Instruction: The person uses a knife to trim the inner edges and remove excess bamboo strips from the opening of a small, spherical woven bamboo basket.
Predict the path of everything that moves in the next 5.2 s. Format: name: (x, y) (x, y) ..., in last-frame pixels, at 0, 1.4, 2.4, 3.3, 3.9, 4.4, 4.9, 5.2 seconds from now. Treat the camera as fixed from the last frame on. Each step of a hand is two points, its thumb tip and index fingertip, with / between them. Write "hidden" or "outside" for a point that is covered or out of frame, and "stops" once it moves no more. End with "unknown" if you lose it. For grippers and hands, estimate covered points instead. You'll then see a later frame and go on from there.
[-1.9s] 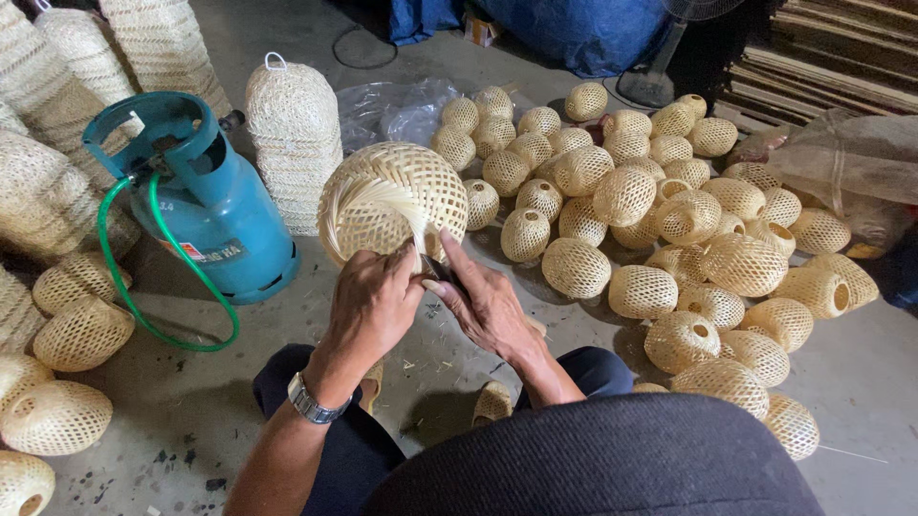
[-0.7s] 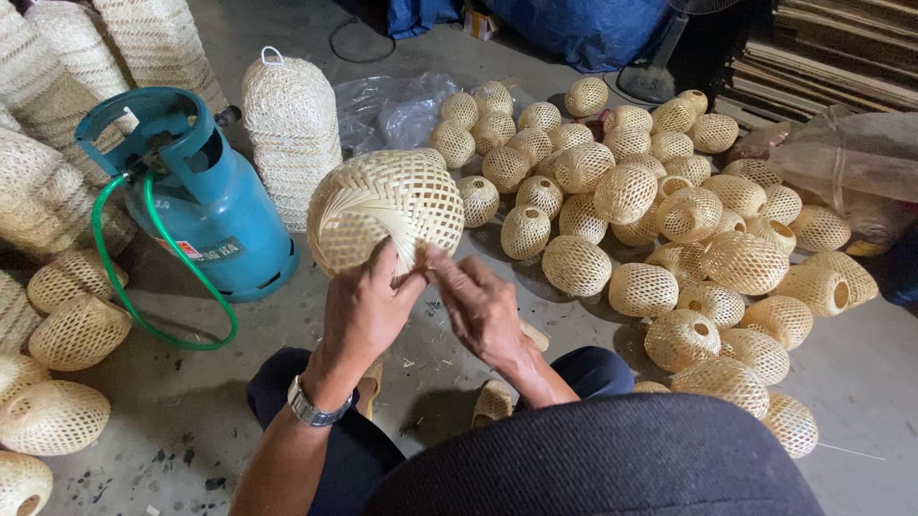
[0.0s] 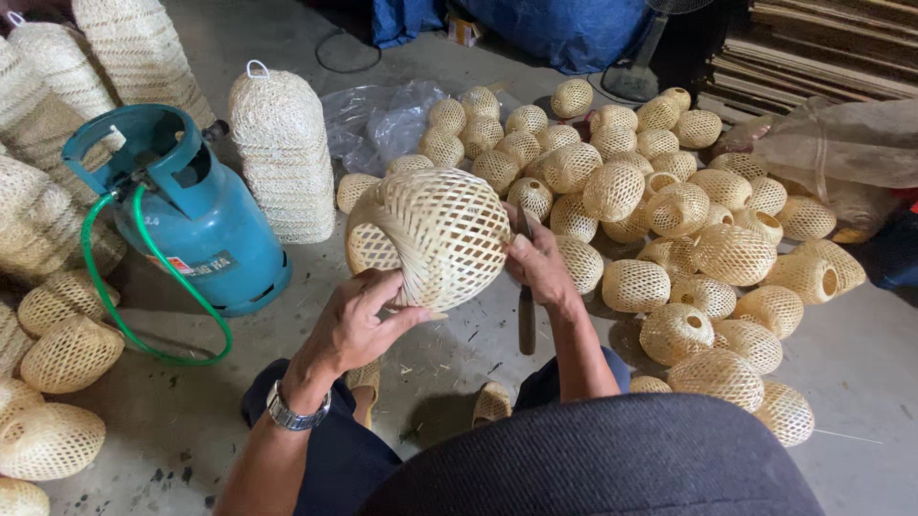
round woven bamboo basket: (429, 238) (402, 225) (408, 229) (395, 214) (371, 199) (390, 226) (397, 231) (385, 224)
knife with wooden handle: (525, 284) (526, 304) hidden hidden (479, 310) (501, 313) (492, 311) (486, 310)
left hand: (423, 312)/(417, 277) (388, 268)/(367, 235) (377, 262)/(367, 229) (353, 259)/(339, 227) (378, 280)/(353, 262) (365, 275)/(349, 254) (358, 268)/(346, 248) (322, 263)/(317, 243)
right hand: (514, 240)/(497, 205) (466, 291)/(473, 238) (537, 242)/(543, 214) (490, 280)/(488, 231) (452, 284)/(471, 222) (452, 284)/(452, 249) (487, 274)/(487, 245) (548, 253)/(563, 216)

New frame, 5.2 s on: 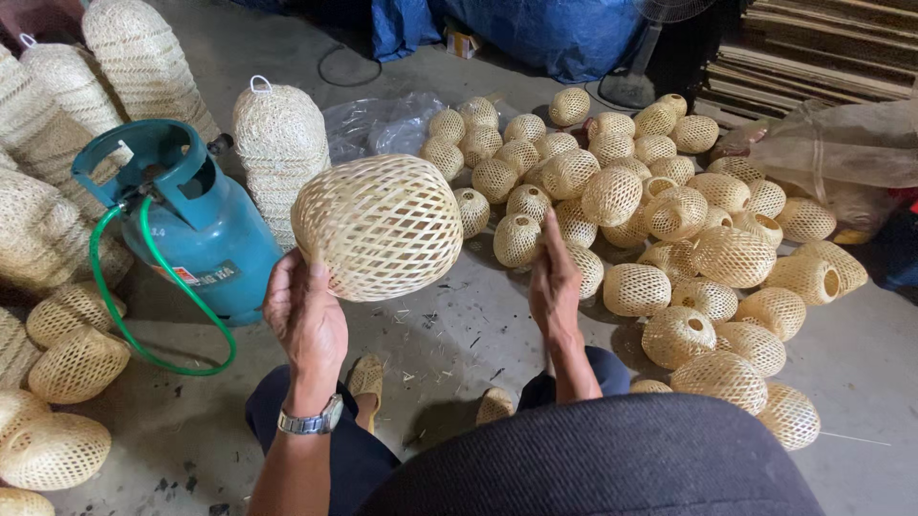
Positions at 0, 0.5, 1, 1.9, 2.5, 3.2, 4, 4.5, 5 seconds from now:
round woven bamboo basket: (377, 226) (362, 216) (360, 218) (382, 231) (408, 228) (420, 229) (428, 236) (434, 237) (381, 209)
knife with wooden handle: (479, 307) (469, 304) (484, 297) (506, 285) (501, 285) (510, 287) (513, 289) (514, 291) (476, 315)
left hand: (317, 266)/(311, 246) (339, 283)/(316, 262) (355, 293)/(327, 272) (313, 256)/(315, 237) (393, 287)/(378, 267) (389, 272)/(381, 252) (423, 303)/(397, 293) (429, 298)/(421, 277) (425, 292)/(414, 280)
right hand: (539, 250)/(552, 213) (443, 288)/(462, 228) (442, 284)/(445, 233) (478, 233)/(473, 218) (486, 256)/(470, 212) (495, 266)/(487, 208) (517, 264)/(487, 229) (518, 242)/(498, 214) (449, 314)/(458, 247)

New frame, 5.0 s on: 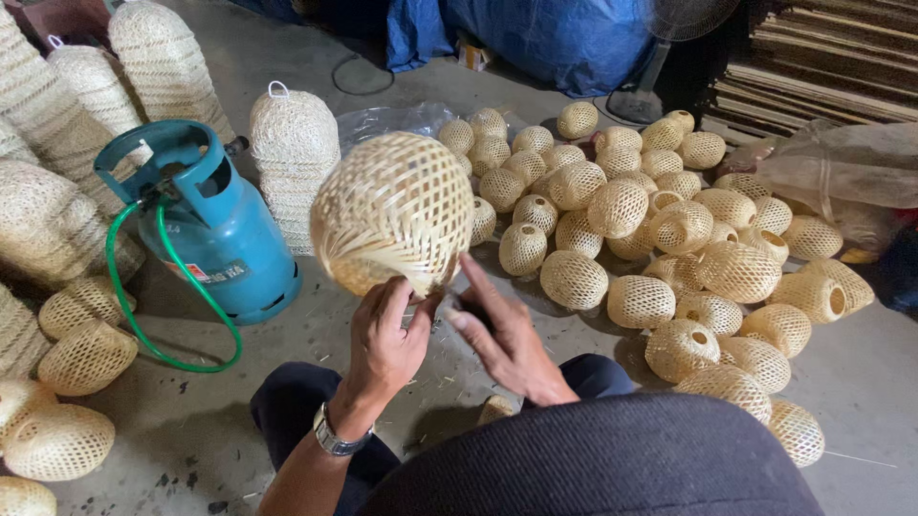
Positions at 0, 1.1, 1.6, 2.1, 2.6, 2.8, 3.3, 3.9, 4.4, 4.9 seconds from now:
round woven bamboo basket: (393, 215) (355, 229) (357, 228) (353, 229) (356, 229) (389, 238) (396, 248) (396, 253) (421, 260) (378, 238)
knife with wooden handle: (480, 322) hidden (459, 328) (457, 326) (480, 321) (490, 319) (517, 314) (531, 318) (540, 321) (520, 308)
left hand: (432, 298)/(422, 285) (424, 288)/(412, 289) (417, 297)/(411, 283) (417, 296)/(409, 275) (421, 288)/(412, 274) (422, 298)/(418, 276) (422, 311)/(414, 290) (418, 312)/(413, 291) (418, 315)/(411, 293) (412, 307)/(411, 279)
right hand: (455, 320)/(466, 255) (456, 291)/(464, 254) (433, 308)/(442, 257) (432, 306)/(445, 253) (438, 295)/(443, 256) (482, 268)/(484, 233) (444, 315)/(445, 242) (466, 280)/(459, 241) (526, 257)/(519, 238) (440, 311)/(442, 246)

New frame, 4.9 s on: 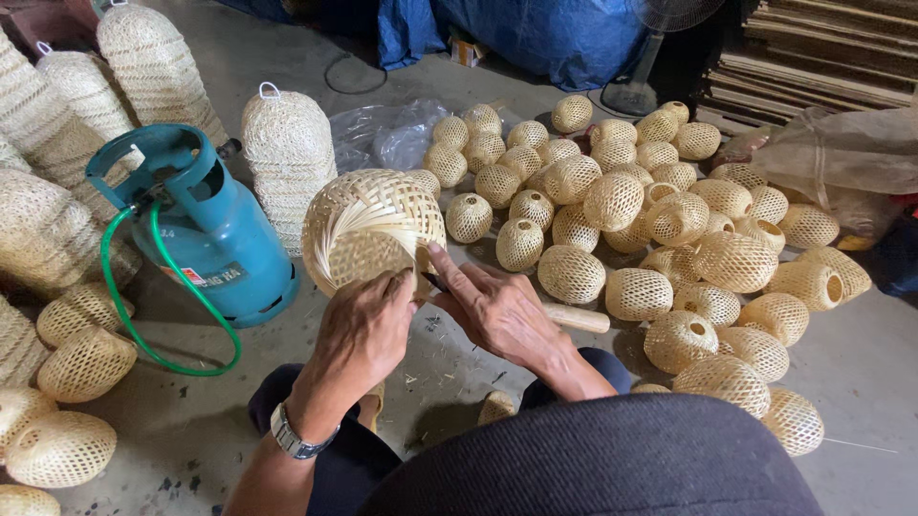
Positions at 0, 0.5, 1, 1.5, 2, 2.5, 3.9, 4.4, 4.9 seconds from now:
round woven bamboo basket: (373, 235) (386, 246) (390, 244) (366, 232) (377, 231) (413, 233) (415, 240) (427, 240) (438, 233)
left hand: (409, 303)/(407, 275) (415, 306)/(405, 290) (417, 300)/(411, 279) (407, 298)/(407, 280) (403, 292)/(393, 267) (408, 295)/(406, 276) (386, 276)/(388, 252) (425, 311)/(418, 265) (432, 311)/(433, 271)
right hand: (436, 306)/(437, 240) (446, 281)/(430, 253) (464, 297)/(464, 246) (437, 301)/(416, 251) (470, 301)/(449, 291) (481, 258)/(483, 220) (472, 279)/(475, 214) (499, 258)/(493, 204) (512, 246)/(498, 210)

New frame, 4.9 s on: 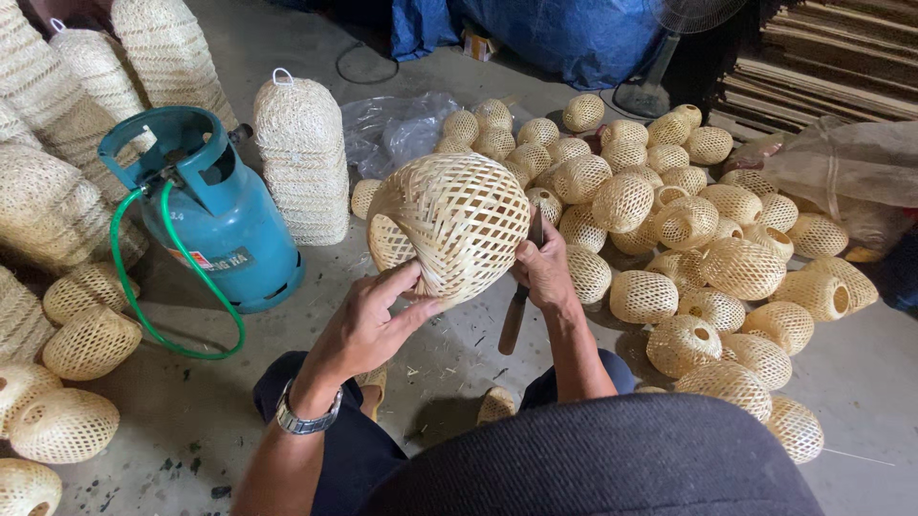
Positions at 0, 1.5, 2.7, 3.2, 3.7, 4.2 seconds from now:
round woven bamboo basket: (448, 228) (423, 238) (426, 237) (436, 234) (431, 240) (416, 231)
knife with wooden handle: (524, 282) (533, 290) (528, 304) (521, 294) (518, 302) (503, 332)
left hand: (440, 306)/(442, 266) (405, 284)/(401, 247) (422, 297)/(413, 268) (410, 294)/(406, 262) (408, 284)/(393, 257) (415, 289)/(393, 260)
right hand: (521, 244)/(508, 207) (499, 270)/(508, 229) (508, 283)/(515, 219) (495, 281)/(510, 214) (491, 287)/(508, 223) (452, 332)/(457, 287)

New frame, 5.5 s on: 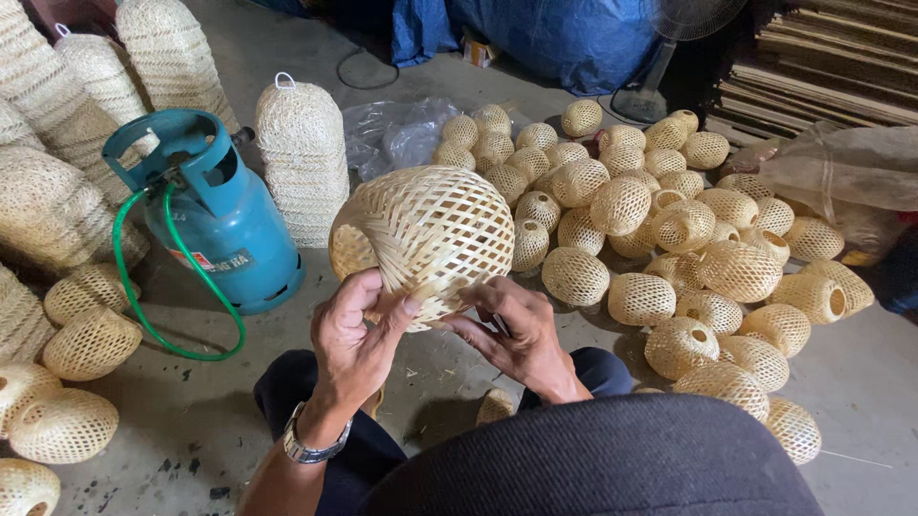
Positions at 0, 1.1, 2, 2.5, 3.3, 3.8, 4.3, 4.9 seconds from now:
round woven bamboo basket: (422, 245) (403, 224) (409, 233) (411, 241) (424, 244) (430, 239) (461, 241) (464, 249)
knife with wooden handle: (499, 324) hidden hidden hidden (528, 301) (515, 303) stops
left hand: (415, 297)/(404, 275) (413, 302)/(404, 275) (411, 308)/(403, 281) (414, 309)/(408, 282) (414, 311)/(401, 270) (402, 275)/(395, 250) (455, 313)/(421, 262) (446, 310)/(431, 293)
right hand: (449, 329)/(468, 300) (447, 335)/(456, 270) (445, 327)/(446, 275) (444, 326)/(445, 281) (502, 274)/(511, 222) (487, 295)/(502, 236) (538, 277)/(515, 241) (541, 276)/(515, 242)

